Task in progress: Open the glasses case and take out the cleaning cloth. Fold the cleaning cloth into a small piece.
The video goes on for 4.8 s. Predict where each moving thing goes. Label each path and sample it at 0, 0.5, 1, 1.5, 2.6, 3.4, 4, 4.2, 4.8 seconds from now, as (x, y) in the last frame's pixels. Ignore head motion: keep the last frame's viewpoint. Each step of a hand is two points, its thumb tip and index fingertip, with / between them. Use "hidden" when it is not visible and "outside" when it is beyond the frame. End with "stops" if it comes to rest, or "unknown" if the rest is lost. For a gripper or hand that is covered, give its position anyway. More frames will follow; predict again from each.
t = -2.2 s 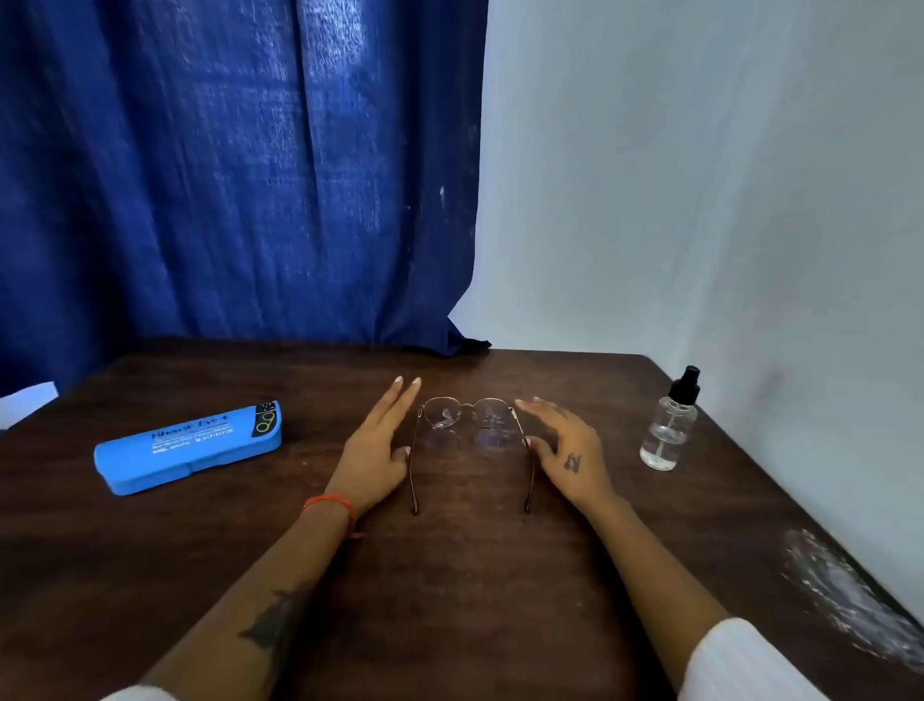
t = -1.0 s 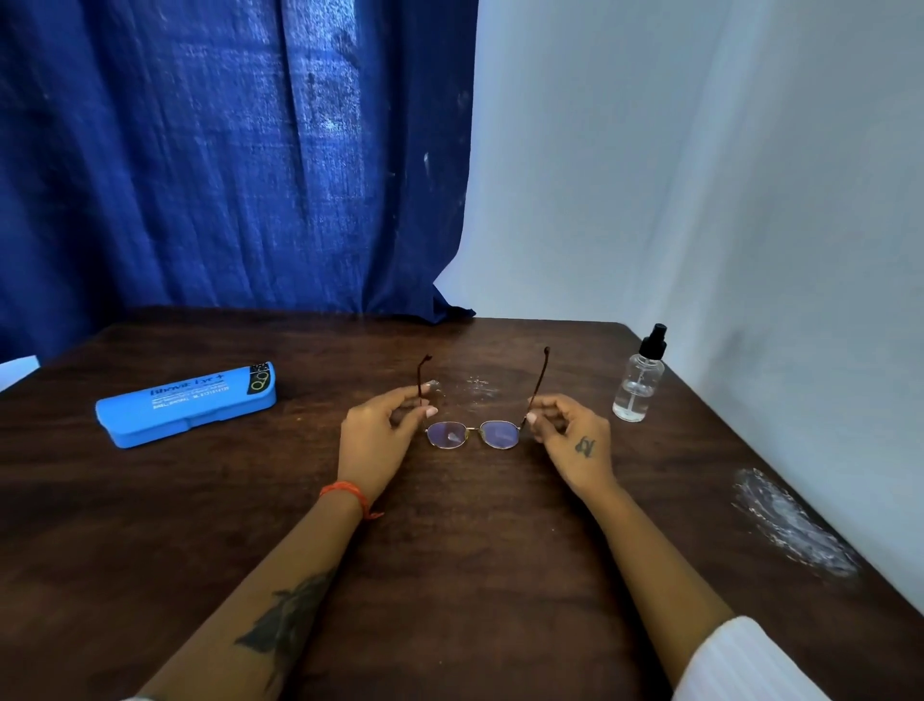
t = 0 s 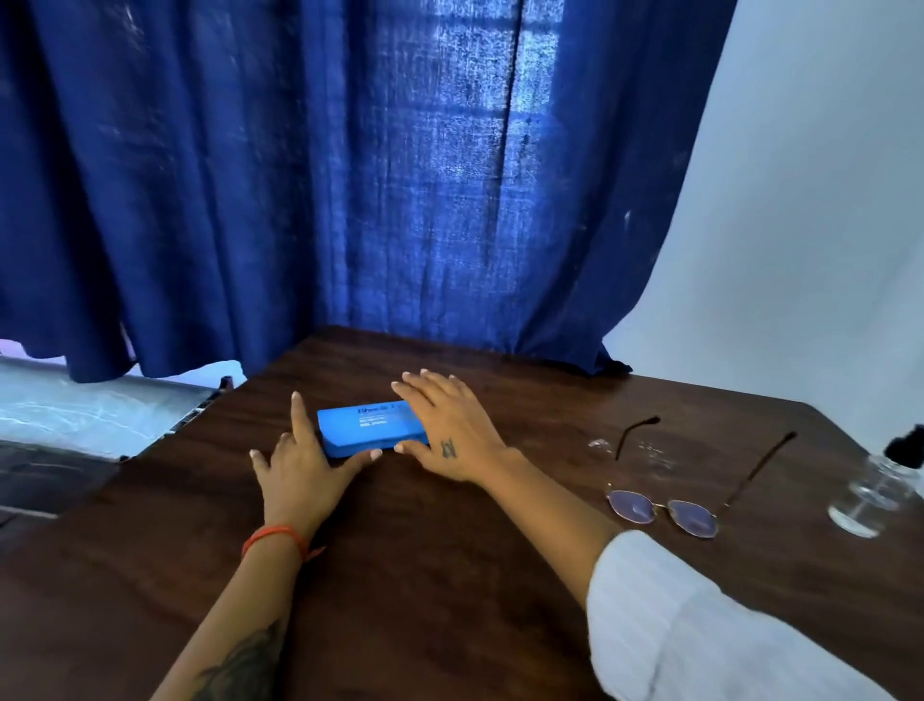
blue glasses case: (378, 428) (395, 422) (490, 496) (499, 509) (486, 483) stops
yellow cleaning cloth: hidden hidden hidden (490, 514) (486, 477) (622, 564) (621, 608) (615, 637) (616, 635)
left hand: (377, 447)/(290, 394) (388, 449)/(340, 400) (482, 531)/(456, 460) (482, 554)/(462, 462) (464, 528)/(420, 414) (615, 565)/(617, 539) (616, 611)/(607, 597) (594, 552)/(607, 540) (610, 584)/(625, 555)
right hand: (397, 443)/(397, 379) (397, 440)/(402, 387) (495, 523)/(494, 458) (507, 492)/(502, 459) (526, 472)/(521, 473) (622, 534)/(612, 521) (627, 539)/(628, 519) (625, 578)/(614, 570) (614, 587)/(616, 566)

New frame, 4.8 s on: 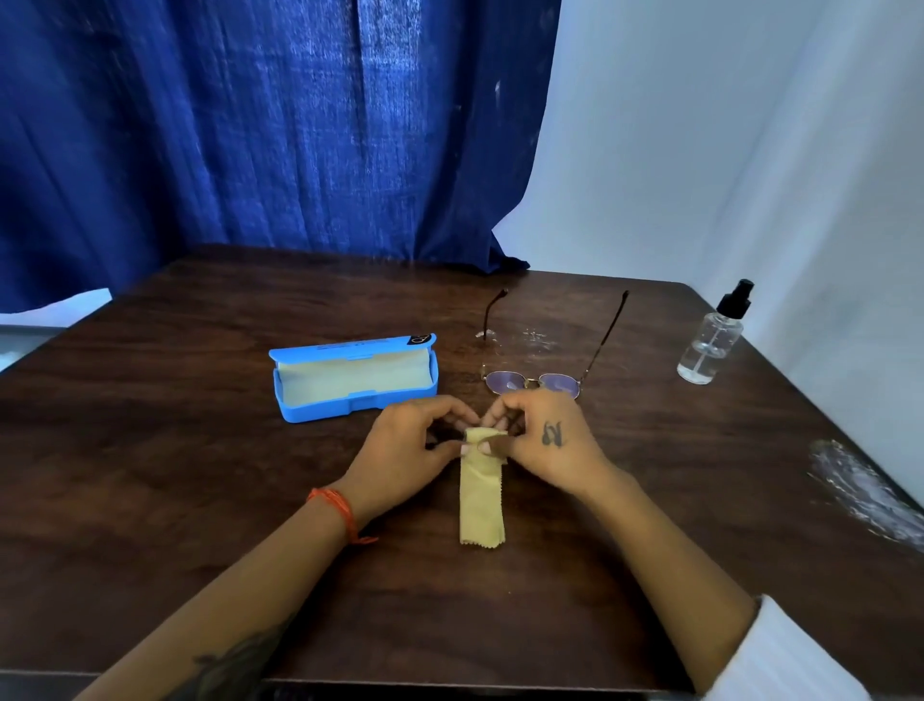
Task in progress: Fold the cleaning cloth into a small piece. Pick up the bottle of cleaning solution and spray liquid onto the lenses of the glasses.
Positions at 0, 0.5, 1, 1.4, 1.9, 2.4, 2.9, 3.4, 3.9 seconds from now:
metal-framed glasses: (531, 382) (531, 382) (531, 382) (531, 382) (531, 382) (539, 383) (539, 386) (543, 386) (549, 387)
yellow cleaning cloth: (482, 489) (490, 484) (495, 462) (495, 490) (510, 476) (534, 470) stops
clear spray bottle with black cap: (713, 337) (713, 337) (713, 337) (713, 337) (713, 337) (713, 337) (713, 337) (694, 336) (619, 382)
left hand: (471, 446)/(484, 420) (455, 440)/(472, 438) (483, 437)/(492, 423) (491, 479)/(496, 464) (502, 399)/(490, 335) (493, 380)/(491, 341) (492, 386)/(501, 360) (502, 387)/(503, 367) (516, 388)/(518, 379)
right hand: (477, 449)/(479, 431) (499, 450)/(482, 448) (495, 437)/(496, 430) (515, 499)/(494, 491) (536, 489)/(528, 499) (554, 483)/(548, 468) (687, 316)/(725, 266) (681, 323)/(760, 271) (607, 350)/(651, 288)

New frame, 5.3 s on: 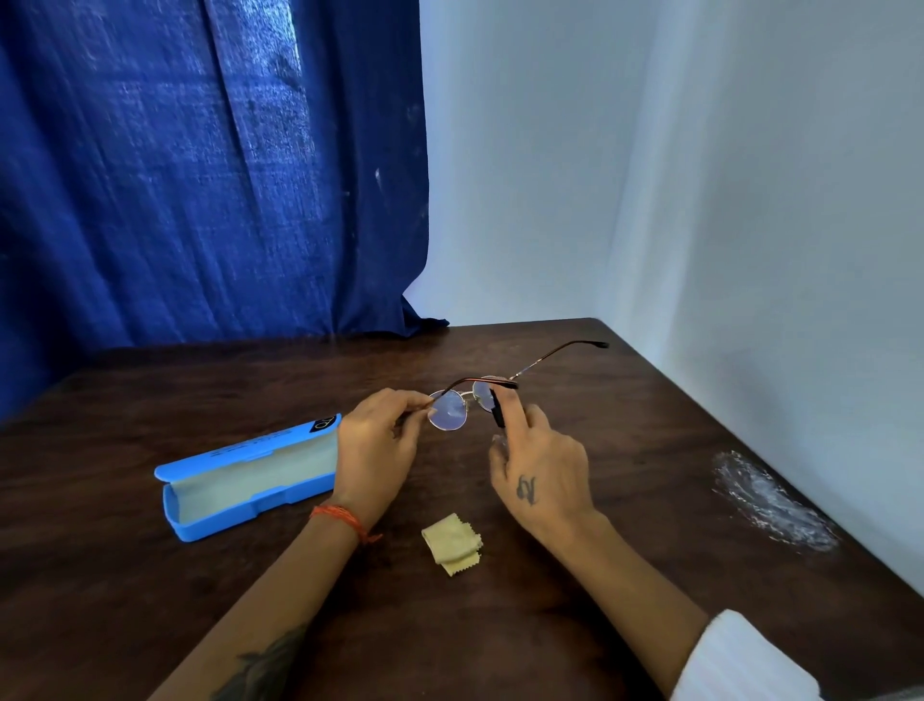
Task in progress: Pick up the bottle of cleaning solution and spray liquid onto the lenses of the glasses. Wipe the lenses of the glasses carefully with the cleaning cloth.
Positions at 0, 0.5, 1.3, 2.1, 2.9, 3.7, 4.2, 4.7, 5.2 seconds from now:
metal-framed glasses: (468, 397) (464, 399) (445, 412) (445, 418) (450, 412) (451, 414) (460, 412) (462, 411) (474, 419)
yellow cleaning cloth: (452, 542) (452, 542) (452, 542) (456, 537) (429, 441) (438, 431) (433, 435) (427, 434) (413, 424)
clear spray bottle with black cap: (500, 419) (545, 401) (574, 404) (567, 410) stops
left hand: (425, 410)/(428, 403) (423, 412)/(423, 403) (405, 426)/(402, 415) (400, 427)/(399, 418) (407, 427)/(409, 415) (410, 427)/(409, 406) (409, 425)/(410, 403) (407, 426)/(408, 405) (396, 421)/(398, 401)
right hand: (493, 452)/(499, 385) (537, 423)/(548, 368) (548, 400)/(593, 343) (434, 558)/(414, 535) (431, 450)/(421, 426) (430, 448)/(440, 427) (427, 452)/(433, 437) (430, 445)/(420, 425) (429, 446)/(418, 419)

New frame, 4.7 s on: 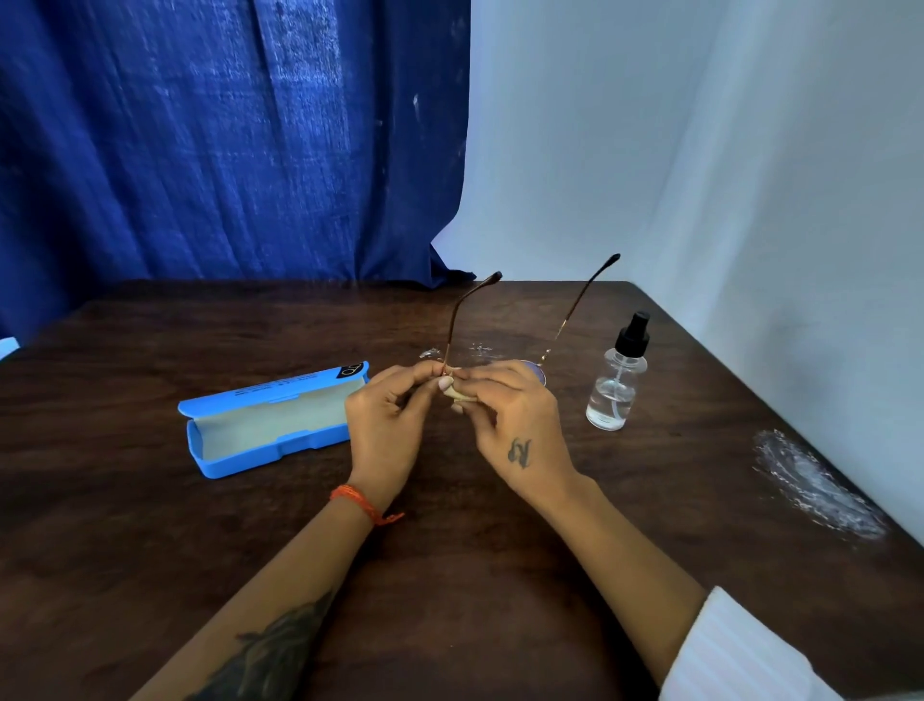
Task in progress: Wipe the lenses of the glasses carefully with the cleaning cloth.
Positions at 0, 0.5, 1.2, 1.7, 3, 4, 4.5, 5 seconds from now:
metal-framed glasses: (497, 367) (510, 377) (473, 366) (478, 371) (462, 380) (453, 376) stops
yellow cleaning cloth: (459, 389) (444, 378) (495, 389) (541, 366) (493, 379) (486, 382) (489, 387) (495, 389)
left hand: (439, 379)/(441, 356) (427, 373)/(430, 352) (406, 358)/(407, 341) (407, 351)/(416, 329) (470, 377)/(477, 368) (457, 373)/(464, 363) stops
right hand: (461, 400)/(452, 379) (461, 401)/(451, 372) (493, 385)/(501, 388) (541, 354)/(544, 343) (478, 402)/(488, 382) (496, 402)/(481, 392) (497, 408)/(487, 399) (500, 406)/(490, 397)

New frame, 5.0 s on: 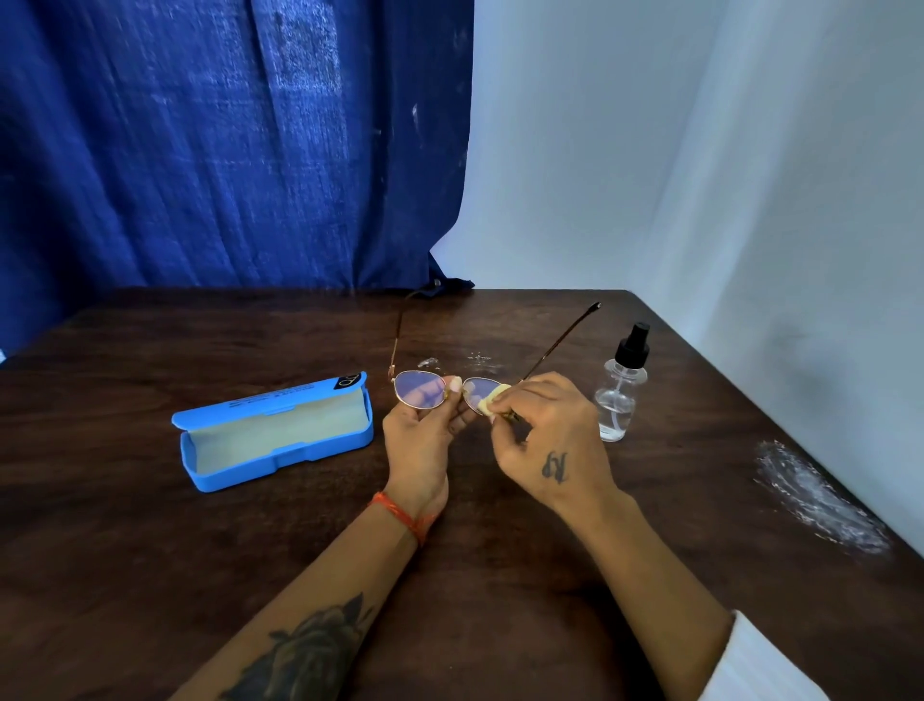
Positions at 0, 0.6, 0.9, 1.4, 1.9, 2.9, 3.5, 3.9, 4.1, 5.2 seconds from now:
metal-framed glasses: (453, 389) (459, 389) (456, 390) (449, 388) (444, 385) (452, 362) (452, 364) (459, 368) (454, 364) (470, 374)
yellow cleaning cloth: (494, 400) (490, 390) (482, 393) (488, 409) (480, 406) (469, 383) (478, 380) (501, 376) (468, 391) (497, 342)
right hand: (500, 418)/(490, 409) (506, 414)/(489, 389) (506, 419)/(484, 394) (503, 423)/(487, 415) (500, 421)/(490, 406) (495, 397)/(480, 374) (487, 392)/(477, 371) (515, 381)/(504, 367) (492, 402)/(475, 392) (511, 353)/(501, 333)

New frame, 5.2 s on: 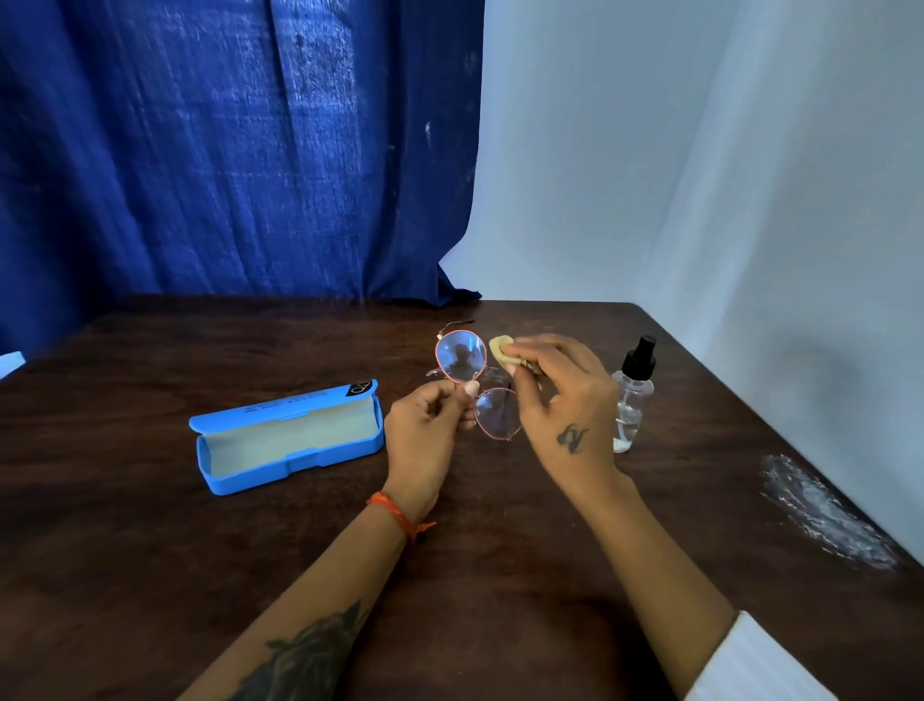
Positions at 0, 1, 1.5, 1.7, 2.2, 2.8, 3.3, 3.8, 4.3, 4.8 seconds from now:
metal-framed glasses: (479, 383) (478, 393) (479, 393) (474, 389) (473, 381) (466, 368) (465, 370) (465, 368) (460, 364) (455, 359)
yellow cleaning cloth: (507, 353) (470, 384) (488, 351) (493, 377) (485, 393) (495, 435) (489, 415) (518, 383) (533, 379) (546, 374)
left hand: (472, 383)/(479, 388) (474, 395)/(480, 392) (472, 389)/(478, 393) (471, 389)/(477, 390) (465, 385)/(476, 380) (460, 375)/(468, 372) (462, 379)/(468, 375) (462, 369)/(470, 378) (452, 393)/(459, 396) (447, 362)/(455, 361)
right hand: (521, 364)/(510, 344) (499, 388)/(465, 380) (500, 340)/(472, 332) (494, 371)/(491, 354) (507, 389)/(479, 392) (496, 449)/(496, 427) (482, 430)/(474, 411) (533, 377)/(526, 349) (435, 356)/(411, 329) (549, 370)/(545, 344)

